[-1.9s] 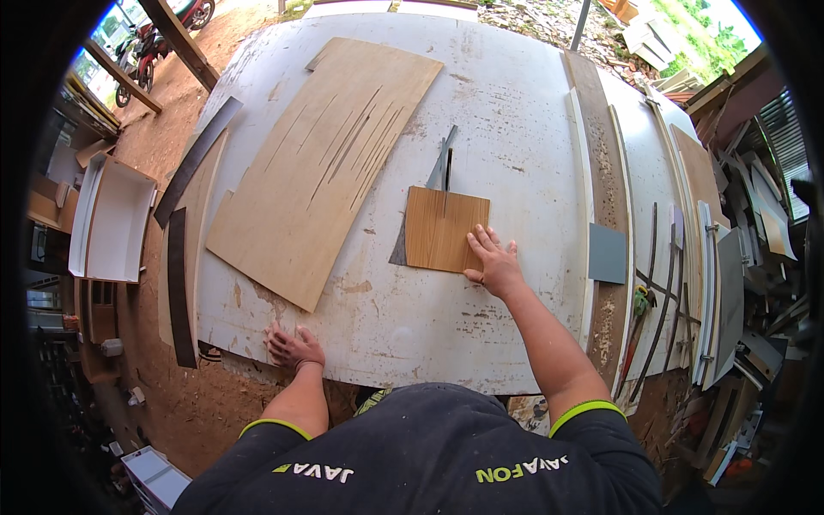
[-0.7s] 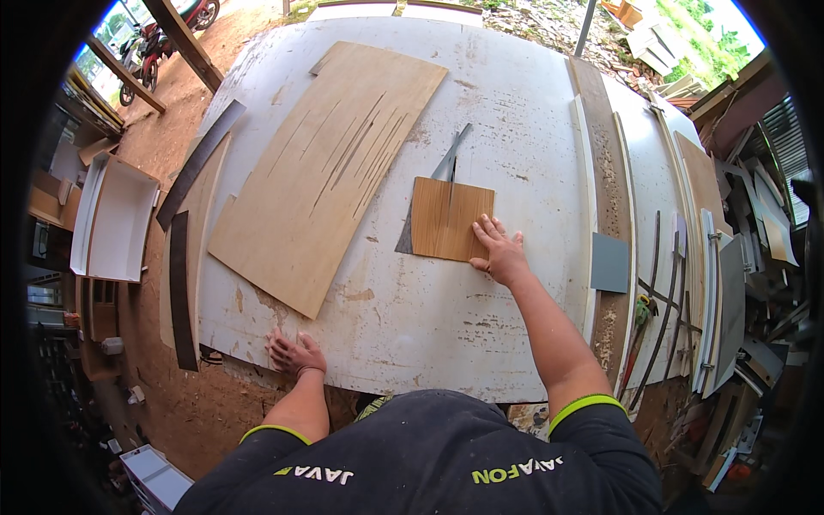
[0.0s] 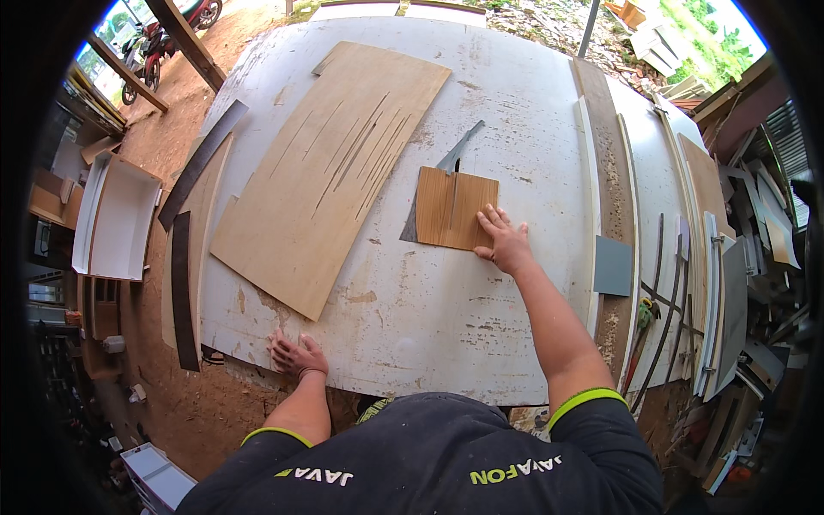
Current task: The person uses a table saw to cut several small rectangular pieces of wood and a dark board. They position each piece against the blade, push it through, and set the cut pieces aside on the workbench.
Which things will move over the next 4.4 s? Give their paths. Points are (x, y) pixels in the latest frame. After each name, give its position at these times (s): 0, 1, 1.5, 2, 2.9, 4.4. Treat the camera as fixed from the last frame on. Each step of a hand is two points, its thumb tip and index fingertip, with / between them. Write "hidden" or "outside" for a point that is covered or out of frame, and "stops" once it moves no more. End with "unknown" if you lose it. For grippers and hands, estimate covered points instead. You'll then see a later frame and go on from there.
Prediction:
wood-grain laminate rectangle: hidden (484, 189) (507, 257) (507, 294) (423, 231) (460, 326)

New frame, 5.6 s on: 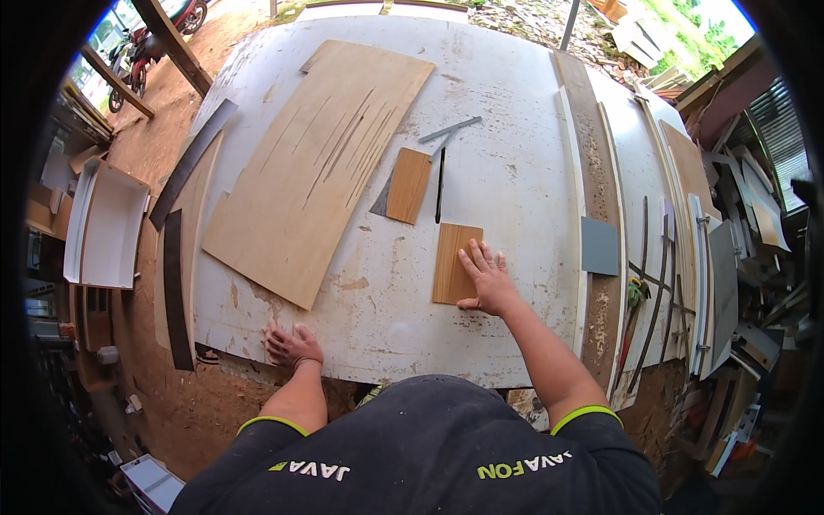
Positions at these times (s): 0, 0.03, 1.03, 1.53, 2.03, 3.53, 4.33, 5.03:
wood-grain laminate rectangle: (458, 264) (458, 264) hidden hidden hidden (459, 218) hidden hidden

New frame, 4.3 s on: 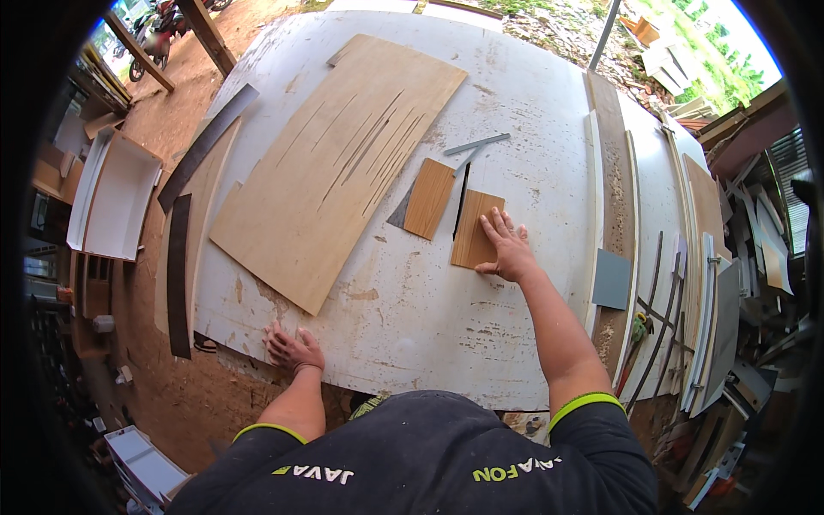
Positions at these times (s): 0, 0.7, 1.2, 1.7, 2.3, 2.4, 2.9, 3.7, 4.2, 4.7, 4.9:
wood-grain laminate rectangle: hidden hidden hidden (477, 215) hidden hidden hidden (507, 254) (518, 280) (520, 309) (504, 309)

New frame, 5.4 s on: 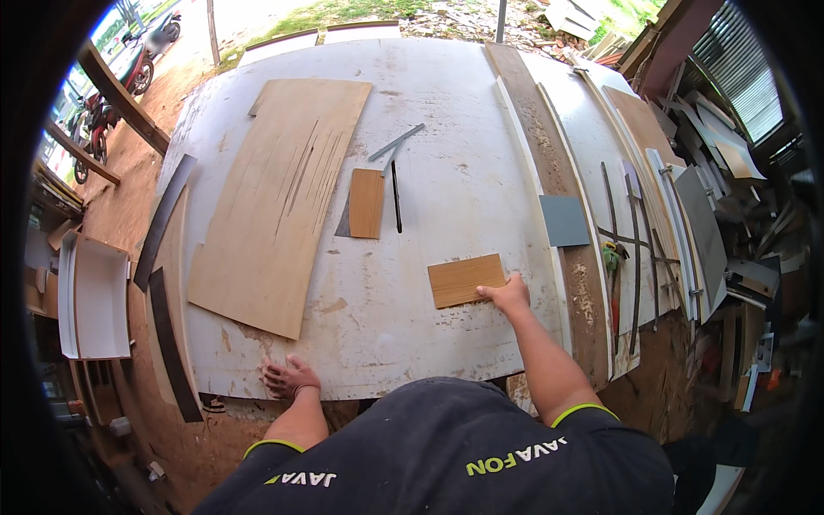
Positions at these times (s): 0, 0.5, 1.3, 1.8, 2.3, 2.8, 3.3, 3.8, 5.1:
right hand: (478, 289)/(508, 283) (449, 305)/(447, 272) unknown

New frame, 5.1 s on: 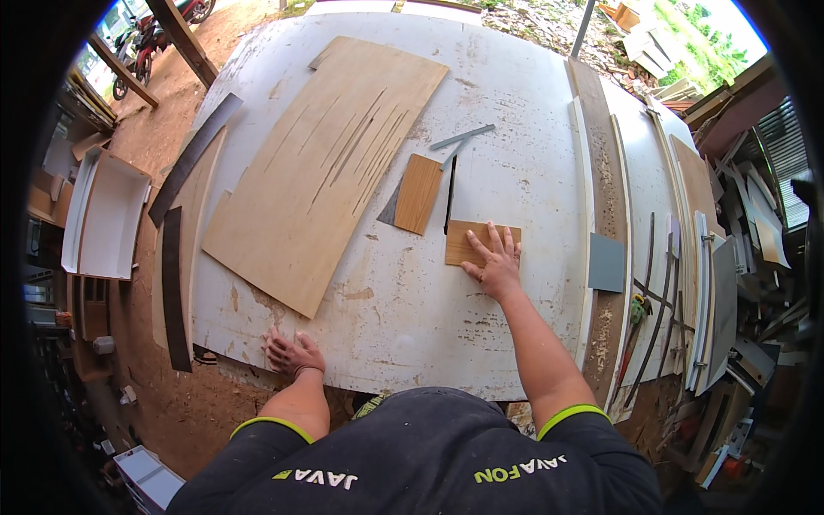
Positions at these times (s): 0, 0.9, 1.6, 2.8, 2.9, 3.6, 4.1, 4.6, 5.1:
wood-grain laminate rectangle: hidden hidden hidden (485, 217) (486, 217) (516, 245) (523, 294) (505, 254) (502, 258)

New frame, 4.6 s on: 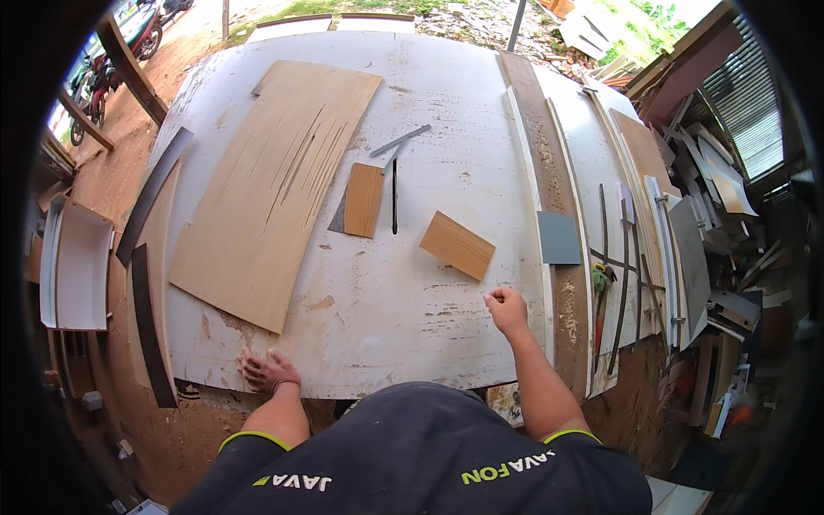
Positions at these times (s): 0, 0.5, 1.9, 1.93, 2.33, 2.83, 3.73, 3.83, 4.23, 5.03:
wood-grain laminate rectangle: (457, 246) (454, 250) (451, 286) (454, 288) (469, 296) (459, 300) (424, 314) (428, 315) (452, 316) (427, 322)
left hand: (268, 352)/(243, 349) (269, 352)/(244, 348) (270, 358)/(244, 354) (270, 358)/(244, 353) (268, 347)/(243, 345) (273, 342)/(246, 340) (219, 385)/(237, 383) (218, 386)/(236, 380) (220, 387)/(234, 385) (265, 410)/(273, 414)
right hand: (484, 298)/(490, 296) (461, 261)/(476, 231) (456, 294)/(469, 275) (458, 294)/(470, 279) (488, 299)/(483, 306) (484, 311)/(473, 312) (447, 341)/(434, 326) (448, 346)/(437, 330) (472, 347)/(465, 335) (534, 245)/(529, 250)

